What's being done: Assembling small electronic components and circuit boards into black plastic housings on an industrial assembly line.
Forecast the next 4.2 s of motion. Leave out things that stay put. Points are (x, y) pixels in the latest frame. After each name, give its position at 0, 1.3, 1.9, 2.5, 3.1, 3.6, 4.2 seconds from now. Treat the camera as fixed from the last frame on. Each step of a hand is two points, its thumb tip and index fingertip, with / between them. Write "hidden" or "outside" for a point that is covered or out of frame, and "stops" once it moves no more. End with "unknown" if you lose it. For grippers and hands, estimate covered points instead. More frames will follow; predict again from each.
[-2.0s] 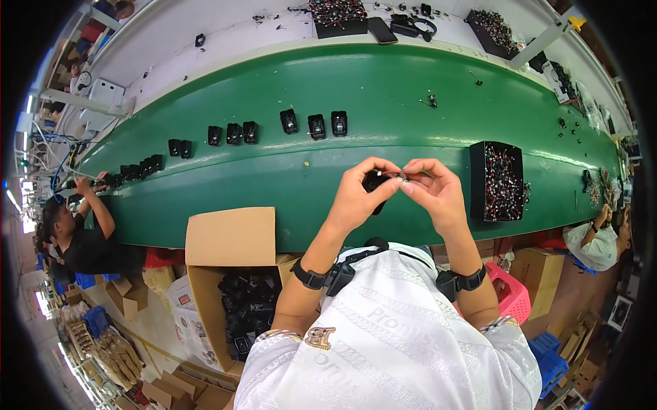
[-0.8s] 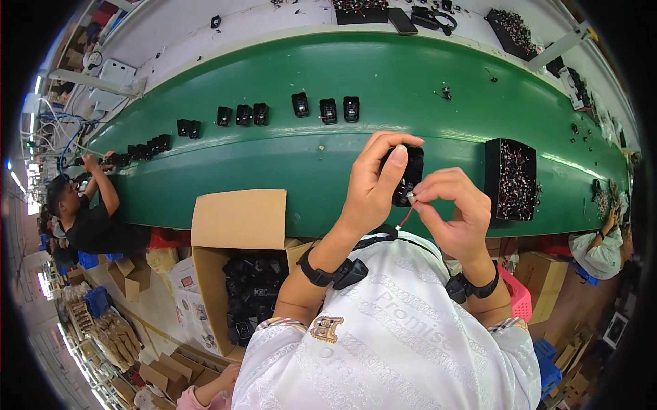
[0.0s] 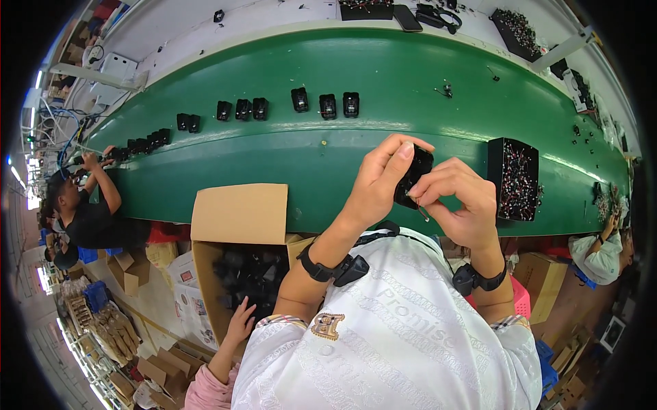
black plastic housing: (414, 174) (408, 161) (407, 159) (392, 143) (378, 107) (341, 101) (341, 101)
small wired circuit board: (413, 199) (413, 169) (406, 168) (388, 151) hidden hidden hidden
small wired circuit board: (448, 93) (448, 93) (448, 93) (448, 93) (448, 93) (429, 91) (416, 124)
left hand: (408, 145)/(428, 151) (395, 136)/(413, 131) (391, 129)/(415, 137) (375, 122)/(388, 116) (257, 245)/(254, 244) (280, 248)/(276, 237) (243, 273)/(243, 268)
right hand: (426, 197)/(429, 196) (419, 171)/(426, 167) (415, 174)/(417, 168) (395, 166)/(395, 142) (380, 121)/(378, 108) (429, 104)/(427, 94) (414, 122)/(411, 120)

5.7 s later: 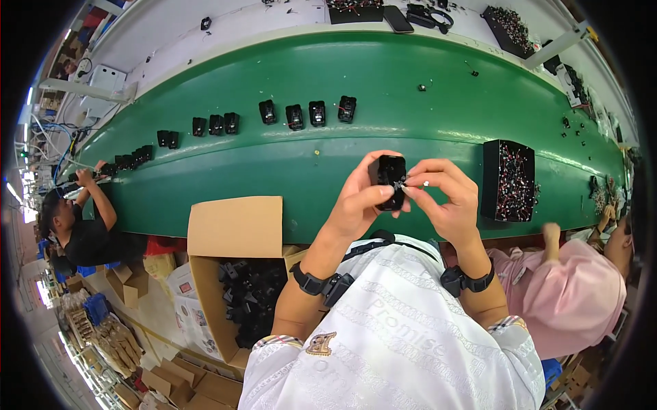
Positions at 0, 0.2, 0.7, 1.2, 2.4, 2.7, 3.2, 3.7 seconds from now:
black plastic housing: (390, 182) (384, 172) (391, 182) (390, 184) (410, 180) (410, 179) (411, 180) (396, 174)
small wired circuit board: (401, 186) (411, 179) (406, 190) (405, 194) (418, 195) (420, 195) (421, 193) (399, 181)
left hand: (391, 189)/(397, 155) (398, 189)/(391, 146) (401, 189)/(400, 160) (378, 160)/(403, 168) (393, 163)/(418, 159) (399, 162)/(419, 160) (407, 165)/(420, 161) (376, 160)/(390, 151)
right hand: (413, 188)/(416, 180) (421, 182)/(424, 183) (410, 195)/(415, 189) (411, 196)/(414, 191) (415, 198)/(418, 190) (422, 193)/(422, 187) (421, 193)/(421, 186) (398, 196)/(401, 176)

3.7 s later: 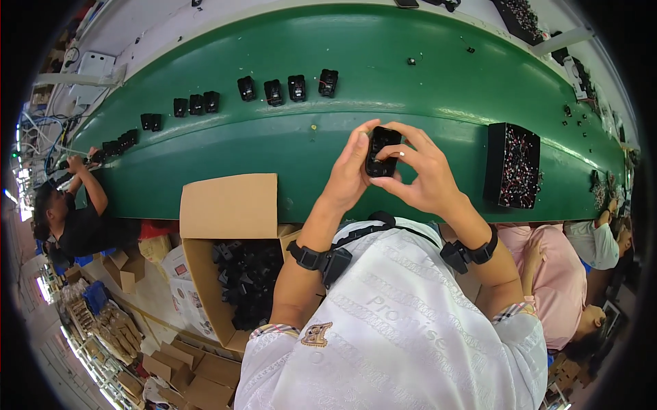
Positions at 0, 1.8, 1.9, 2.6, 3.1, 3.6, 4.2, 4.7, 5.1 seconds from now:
black plastic housing: (383, 152) (354, 84) stops
black plastic housing: hidden (390, 169) (400, 172) (408, 164) (400, 169) (410, 185) (396, 202) (402, 197) (405, 197)
small wired circuit board: (411, 61) (413, 174) (430, 179) (441, 198) (432, 192) (432, 184) (421, 240) (405, 239) (406, 233)
left hand: (357, 134)/(377, 125) (380, 156)/(393, 163) (409, 167)/(412, 163) (407, 153)/(419, 151) (417, 167)/(413, 153) (400, 163)/(419, 152) (384, 155)/(399, 199) (397, 162)/(401, 176) (397, 161)/(401, 185)
right hand: (383, 177)/(387, 153) (409, 171)/(414, 168) (420, 178)/(426, 177) (438, 187)/(442, 180) (432, 187)/(436, 180) (428, 171)/(435, 167) (419, 211)/(424, 207) (411, 215)/(414, 210) (413, 208)/(418, 206)

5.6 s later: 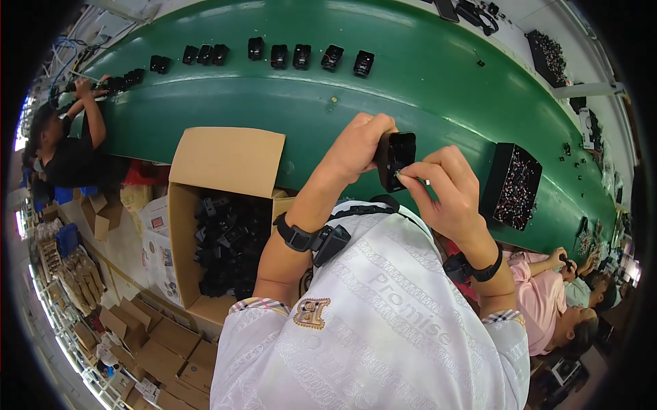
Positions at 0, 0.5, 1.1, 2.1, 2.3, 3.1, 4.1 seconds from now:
black plastic housing: (396, 161) (404, 162) (393, 108) (382, 73) stops
black plastic housing: hidden hidden hidden hidden hidden (248, 176) (419, 186)
small wired circuit board: (480, 64) (480, 64) (480, 64) (480, 64) (458, 60) (448, 131) (421, 209)
left hand: (392, 119)/(393, 144) (403, 125)/(401, 144) (302, 139)/(314, 143) (240, 214)/(243, 215) (240, 218)/(244, 220) (232, 151)/(255, 149) (390, 134)/(429, 154)
right hand: (408, 174)/(412, 170) (410, 176)/(412, 165) (392, 131)/(396, 113) (477, 56)/(487, 53) (452, 62)/(454, 58) (452, 137)/(452, 131) (421, 209)/(441, 215)

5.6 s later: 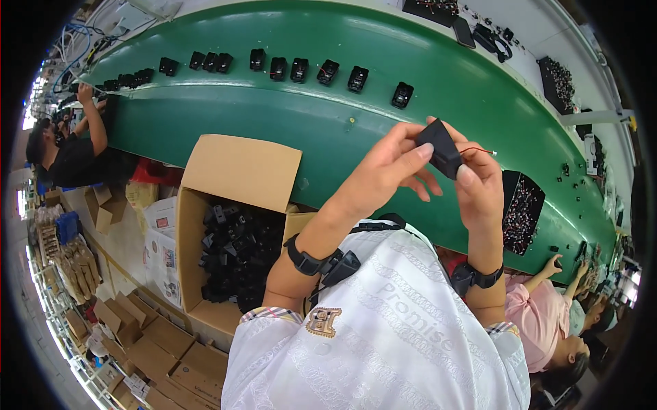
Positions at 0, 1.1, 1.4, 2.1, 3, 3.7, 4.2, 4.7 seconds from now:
black plastic housing: (439, 149) (442, 209) (424, 203) (411, 160) (443, 103) (438, 95) stops
left hand: (425, 135)/(433, 139) (457, 175)/(445, 172) (441, 160)/(434, 162) (424, 137)/(417, 138) (237, 219)/(233, 222) (289, 229)/(278, 224) (238, 245)/(233, 238) (229, 263)/(230, 261)
right hand: (457, 174)/(447, 152) (449, 212)/(453, 196) (448, 227)/(447, 192) (431, 186)/(423, 148) (439, 113)/(445, 107) (491, 139)/(497, 126) (542, 125)/(547, 120) (555, 160)/(567, 160)

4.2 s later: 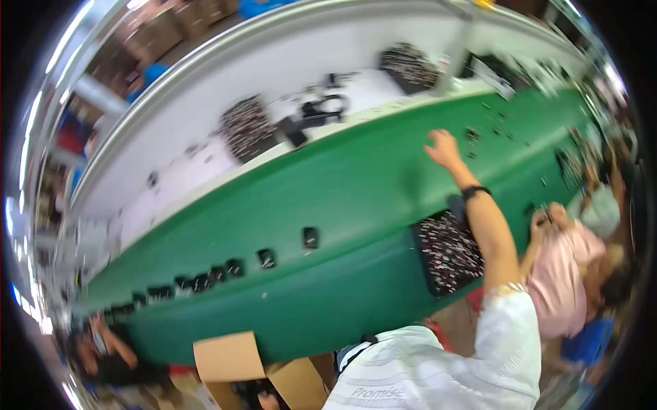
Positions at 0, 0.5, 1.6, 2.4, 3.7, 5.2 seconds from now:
black plastic housing: hidden hidden (277, 396) (289, 392) (282, 383) (292, 379)
bunch of small wired components: (472, 134) (472, 134) (446, 150) (437, 151) (469, 131) (436, 137)
left hand: (271, 394)/(266, 391) outside/(265, 409) (282, 394)/(274, 391) (293, 390)/(285, 386) (286, 380)/(279, 375) (298, 375)/(291, 372)
right hand: (422, 147)/(423, 136) (468, 145)/(478, 130) (442, 139)/(436, 145) (438, 144)/(432, 147) (475, 129)/(473, 124) (442, 136)/(449, 135)

